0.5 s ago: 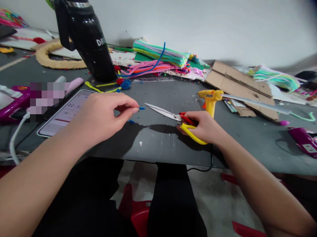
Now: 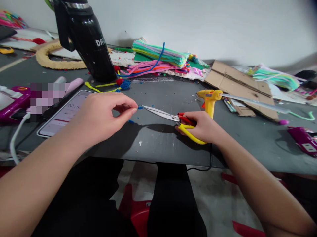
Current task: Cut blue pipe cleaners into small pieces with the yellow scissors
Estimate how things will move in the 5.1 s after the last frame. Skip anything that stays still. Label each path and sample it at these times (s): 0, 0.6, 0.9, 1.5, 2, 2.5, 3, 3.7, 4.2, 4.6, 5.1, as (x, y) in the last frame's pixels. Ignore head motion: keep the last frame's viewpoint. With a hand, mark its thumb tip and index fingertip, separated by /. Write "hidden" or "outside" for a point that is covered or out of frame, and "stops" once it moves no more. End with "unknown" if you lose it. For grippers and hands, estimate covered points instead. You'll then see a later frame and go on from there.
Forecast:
left hand: (135, 111)/(138, 111) (136, 112)/(137, 111) (136, 112)/(137, 112) (135, 112)/(138, 111) (135, 110)/(136, 112) (133, 107)/(133, 111) (134, 106)/(131, 113) (138, 106)/(135, 113) (139, 106)/(137, 111) stops

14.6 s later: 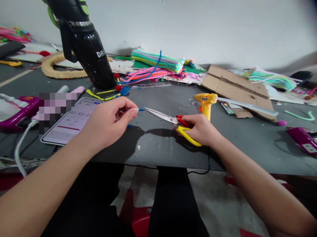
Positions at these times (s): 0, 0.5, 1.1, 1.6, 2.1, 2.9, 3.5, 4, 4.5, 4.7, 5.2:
short blue pipe cleaner piece: (141, 110) (107, 121) hidden hidden hidden hidden hidden hidden hidden hidden hidden
short blue pipe cleaner piece: (129, 126) (129, 126) (130, 127) (127, 112) (125, 110) (135, 114) (135, 114) stops
left hand: (136, 112)/(135, 115) (104, 124)/(106, 126) (129, 127)/(130, 126) (127, 115)/(128, 114) (126, 112)/(125, 114) (131, 116)/(131, 118) (132, 116)/(131, 119) stops
right hand: (177, 130)/(190, 130) (177, 130)/(190, 129) (178, 130)/(190, 129) (176, 131)/(190, 130) (172, 131)/(182, 127) (172, 131)/(182, 128) (172, 131)/(183, 129) (170, 131)/(184, 129) (172, 130)/(184, 129) stops

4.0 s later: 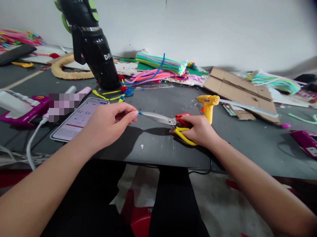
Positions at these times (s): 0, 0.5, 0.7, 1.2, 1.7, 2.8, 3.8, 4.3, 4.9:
right hand: (172, 131)/(186, 130) (174, 131)/(186, 129) (175, 131)/(184, 130) (176, 131)/(185, 130) (176, 130)/(185, 129) (178, 131)/(185, 130) (181, 131)/(186, 130) (177, 131)/(186, 130) (181, 130)/(187, 130)

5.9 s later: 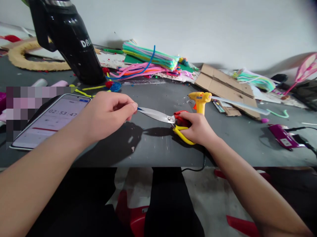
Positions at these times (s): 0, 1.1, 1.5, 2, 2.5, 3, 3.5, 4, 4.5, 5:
short blue pipe cleaner piece: (140, 109) (139, 105) (139, 105) (139, 106) (139, 106) (139, 106) (139, 104) stops
left hand: (136, 108)/(130, 118) (136, 104)/(130, 117) (135, 103)/(127, 117) (135, 104)/(127, 118) (135, 104)/(127, 117) (135, 104)/(125, 117) (135, 101)/(126, 116) (135, 101)/(129, 115) (135, 101)/(128, 114) (133, 99)/(125, 115)

